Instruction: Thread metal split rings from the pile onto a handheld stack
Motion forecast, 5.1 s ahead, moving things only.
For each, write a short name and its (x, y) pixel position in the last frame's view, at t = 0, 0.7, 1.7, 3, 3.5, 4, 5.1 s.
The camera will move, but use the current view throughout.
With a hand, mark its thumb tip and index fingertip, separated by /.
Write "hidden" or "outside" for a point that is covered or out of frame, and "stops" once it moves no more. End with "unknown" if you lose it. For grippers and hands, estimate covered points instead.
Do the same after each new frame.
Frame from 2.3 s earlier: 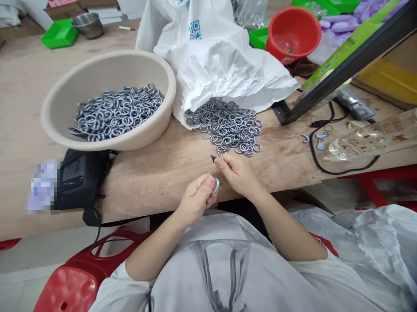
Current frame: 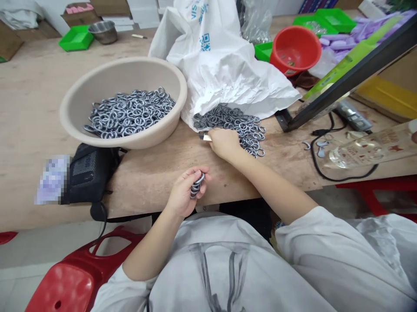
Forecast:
small knife with cream handle: (206, 137) (224, 163) (217, 148) (220, 172) (214, 178) (220, 143) (223, 162)
stack of metal rings: (197, 185) (209, 178) (206, 184) (205, 185) (205, 185) (207, 190) (209, 188)
left hand: (203, 171)/(206, 171) (214, 167)/(212, 178) (215, 173)/(211, 187) (210, 165)/(209, 183) (209, 164)/(207, 184) (216, 175)/(212, 194) (219, 176)/(219, 186)
right hand: (210, 138)/(209, 139) (214, 167)/(209, 168) (211, 147)/(216, 151) (210, 173)/(218, 178) (211, 181)/(221, 188) (216, 142)/(220, 152) (216, 167)/(217, 177)

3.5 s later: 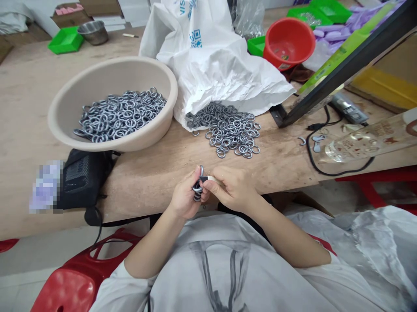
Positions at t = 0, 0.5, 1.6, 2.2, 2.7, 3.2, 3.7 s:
small knife with cream handle: (208, 179) (214, 143) (216, 162) (219, 172) (216, 165) (213, 178) (214, 180)
stack of metal rings: (198, 186) (200, 191) (202, 189) (202, 183) (206, 190) (203, 187) (204, 186)
left hand: (202, 165)/(201, 185) (208, 176)/(206, 195) (212, 177)/(213, 186) (209, 169)/(206, 179) (211, 174)/(209, 186) (211, 172)/(208, 182) (211, 172)/(207, 182)
right hand: (204, 182)/(215, 189) (209, 142)/(215, 151) (207, 168)/(210, 177) (209, 175)/(213, 177) (214, 167)/(224, 180) (211, 181)/(221, 190) (211, 185)/(220, 194)

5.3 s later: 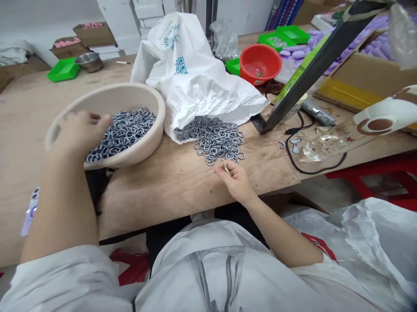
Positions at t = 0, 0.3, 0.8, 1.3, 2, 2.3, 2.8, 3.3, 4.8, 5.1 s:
small knife with cream handle: (226, 167) (218, 153) (223, 158) (216, 172) (213, 171) (207, 186) (211, 163) (203, 175) (221, 166) (212, 175)
stack of metal rings: hidden hidden hidden (204, 179) (199, 182) (200, 180) (203, 191) (194, 187) (193, 190) (199, 190)
metal ring: hidden hidden hidden hidden hidden hidden hidden hidden (214, 169) (203, 177)
left hand: (118, 117)/(109, 123) (178, 150)/(176, 145) (211, 175)/(210, 162) (203, 173)/(203, 172) (200, 176)/(200, 191) (200, 174)/(198, 190) (205, 186)/(207, 194) (191, 174)/(196, 183) (197, 178)/(201, 179) (198, 174)/(206, 186)
right hand: (217, 166)/(222, 175) (217, 154)/(215, 153) (217, 159)/(217, 162) (208, 174)/(207, 176) (206, 176)/(211, 183) (201, 190)/(208, 196) (205, 166)/(208, 164) (193, 175)/(198, 181) (216, 169)/(217, 169) (203, 179)/(206, 182)

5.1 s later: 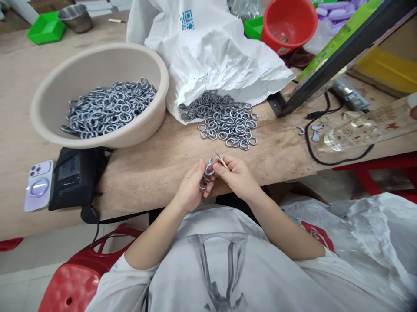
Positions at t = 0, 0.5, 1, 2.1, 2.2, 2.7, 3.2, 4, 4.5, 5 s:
small knife with cream handle: (222, 160) (218, 167) (211, 177) (219, 157) (219, 159) (217, 164) (209, 178) (215, 133) (217, 135) (218, 165)
stack of metal rings: (206, 177) (206, 186) (205, 180) (198, 181) (203, 176) (206, 176) (205, 176) (186, 174) (191, 173) (201, 179)
left hand: (206, 158)/(213, 172) (214, 167)/(209, 182) (208, 164)/(207, 182) (201, 162)/(204, 168) (201, 163)/(207, 172) (206, 163)/(209, 175) (206, 161)/(204, 177) (184, 158)/(186, 170) (194, 155)/(195, 161) (210, 161)/(208, 169)
right hand: (212, 164)/(213, 168) (209, 171)/(209, 171) (208, 179)/(213, 185) (208, 159)/(209, 166) (209, 159)/(209, 168) (212, 164)/(207, 167) (206, 181)/(212, 187) (215, 135)/(216, 133) (211, 140)/(211, 142) (207, 170)/(211, 162)

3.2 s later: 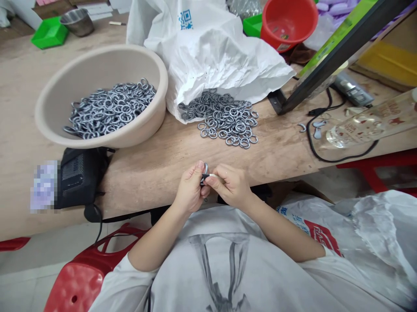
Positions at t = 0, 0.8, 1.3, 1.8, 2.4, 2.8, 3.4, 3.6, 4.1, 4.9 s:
small knife with cream handle: (208, 176) (215, 132) (216, 134) (218, 163) (215, 160) (209, 172) (213, 137) (199, 136) (208, 157) (205, 171)
stack of metal rings: (205, 174) (186, 173) (191, 171) (200, 178) (202, 175) (202, 177) hidden hidden hidden hidden
stack of metal rings: hidden hidden hidden hidden hidden hidden hidden hidden (192, 155) (197, 167)
left hand: (206, 160)/(204, 175) (184, 157)/(186, 169) (193, 154)/(195, 160) (209, 159)/(208, 168) (208, 159)/(207, 176) (210, 163)/(206, 179) unknown
right hand: (205, 179)/(212, 185) (215, 134)/(215, 132) (211, 139)/(211, 141) (206, 169)/(210, 161) (212, 159)/(214, 168) (206, 168)/(219, 178) (205, 142)/(209, 140) (199, 138)/(198, 133) (196, 157)/(198, 156) (200, 173)/(207, 180)

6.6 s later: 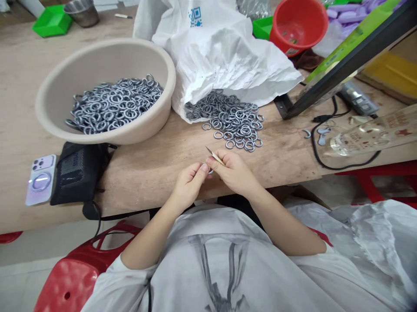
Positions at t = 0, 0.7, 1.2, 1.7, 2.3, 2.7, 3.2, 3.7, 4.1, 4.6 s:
small knife with cream handle: (215, 156) (221, 156) (211, 162) (219, 141) (214, 154) (217, 156) (211, 171) (222, 153) (232, 136) (234, 136)
stack of metal rings: (208, 170) (204, 172) (206, 173) (205, 176) (200, 167) (203, 167) (200, 167) (207, 175) (206, 178) (205, 180)
left hand: (209, 165)/(209, 179) (210, 164)/(205, 180) (211, 168)/(204, 184) (211, 168)/(208, 182) (200, 157)/(203, 166) (205, 160)/(203, 173) (205, 159)/(199, 174) (214, 171)/(208, 186) (213, 171)/(214, 181) (212, 168)/(213, 170)
right hand: (205, 159)/(210, 166) (208, 160)/(210, 164) (208, 163)/(216, 175) (211, 146)/(212, 149) (204, 157)/(205, 162) (206, 161)/(205, 163) (203, 175)/(209, 181) (215, 157)/(220, 162) (224, 140)/(228, 134) (223, 140)/(227, 141)

